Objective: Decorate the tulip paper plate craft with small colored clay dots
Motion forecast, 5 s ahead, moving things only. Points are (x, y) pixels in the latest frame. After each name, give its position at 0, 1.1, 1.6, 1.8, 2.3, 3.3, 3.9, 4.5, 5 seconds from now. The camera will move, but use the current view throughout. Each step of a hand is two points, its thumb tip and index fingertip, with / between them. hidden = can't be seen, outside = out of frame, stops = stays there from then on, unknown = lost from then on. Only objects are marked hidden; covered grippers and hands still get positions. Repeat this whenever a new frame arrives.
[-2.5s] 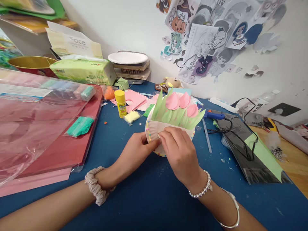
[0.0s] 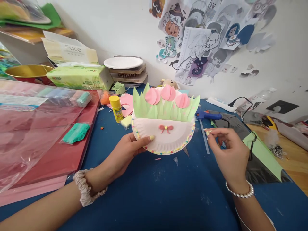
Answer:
tulip paper plate craft: (164, 121) (167, 126) (166, 126) (166, 126) (164, 123) (164, 123) (163, 123) (160, 123) (157, 122)
left hand: (156, 136)/(159, 133) (158, 140)/(163, 136) (158, 142)/(164, 136) (158, 141)/(163, 135) (156, 137)/(161, 132) (155, 136)/(160, 132) (156, 136)/(160, 132) (153, 135)/(158, 132) unknown
right hand: (210, 134)/(210, 132) (180, 151)/(175, 147) (180, 152)/(175, 147) (178, 153)/(174, 147) (181, 161)/(175, 154) (180, 163)/(173, 156) (179, 162)/(173, 156) (185, 162)/(178, 154) (208, 136)/(203, 127)

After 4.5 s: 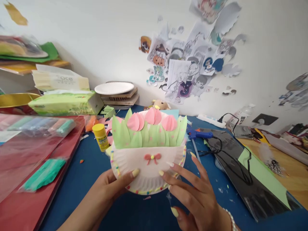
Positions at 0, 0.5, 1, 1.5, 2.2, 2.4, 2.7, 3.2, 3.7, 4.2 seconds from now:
tulip paper plate craft: (149, 152) (146, 150) (144, 149) (144, 145) (146, 146) stops
right hand: (177, 205)/(170, 192) (202, 164)/(196, 153) (195, 157)/(190, 147) (164, 151)/(160, 139) (162, 156)/(159, 148) (163, 156)/(160, 148) (164, 154)/(161, 146) (161, 159)/(157, 150) stops

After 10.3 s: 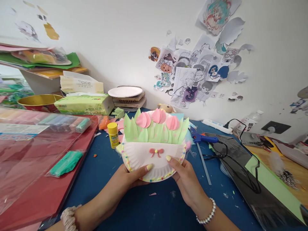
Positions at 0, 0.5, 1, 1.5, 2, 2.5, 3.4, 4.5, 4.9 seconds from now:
tulip paper plate craft: (154, 145) (155, 145) (155, 145) (155, 145) (155, 146) (155, 145) (155, 146) (149, 140) (149, 140)
left hand: (155, 163)/(153, 155) (155, 163)/(153, 154) (155, 163)/(153, 154) (156, 163)/(153, 155) (155, 163)/(153, 154) (155, 163)/(153, 154) (155, 163)/(153, 155) (150, 156)/(148, 147) (150, 156)/(148, 147)

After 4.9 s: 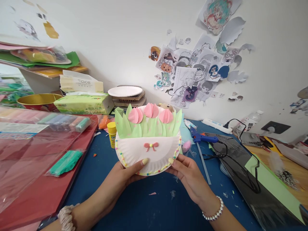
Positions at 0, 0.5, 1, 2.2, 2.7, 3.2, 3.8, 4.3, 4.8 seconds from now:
tulip paper plate craft: (149, 139) (149, 139) (150, 141) (149, 140) (150, 140) (149, 140) (157, 143) (162, 139) (163, 138)
left hand: (150, 155)/(147, 146) (149, 157)/(148, 147) (151, 158)/(150, 151) (150, 158)/(148, 149) (150, 158)/(150, 150) (150, 157)/(150, 149) (157, 167)/(158, 159) (157, 168)/(159, 170) (154, 163)/(157, 166)
right hand: (171, 158)/(164, 152) (172, 155)/(164, 151) (176, 152)/(168, 154) (168, 160)/(162, 156) (164, 165)/(157, 163) (164, 166)/(158, 162) (170, 158)/(166, 151) (172, 156)/(169, 147) (174, 156)/(170, 148)

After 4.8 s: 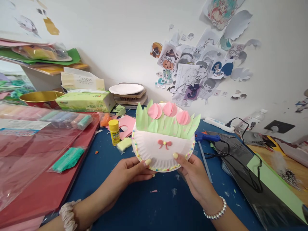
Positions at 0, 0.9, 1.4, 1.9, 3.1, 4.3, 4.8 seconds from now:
tulip paper plate craft: (165, 136) (164, 136) (163, 137) (162, 139) (158, 143) (161, 139) (159, 136)
left hand: (155, 161)/(158, 163) (149, 154)/(153, 160) (142, 149)/(149, 153) (139, 145)/(147, 148) (132, 140)/(140, 140) (161, 175)/(163, 171) (160, 173)/(161, 171)
right hand: (175, 155)/(171, 146) (175, 154)/(172, 145) (174, 155)/(170, 146) (174, 155)/(169, 147) (172, 158)/(167, 148) (172, 156)/(169, 149) (163, 171)/(158, 159)

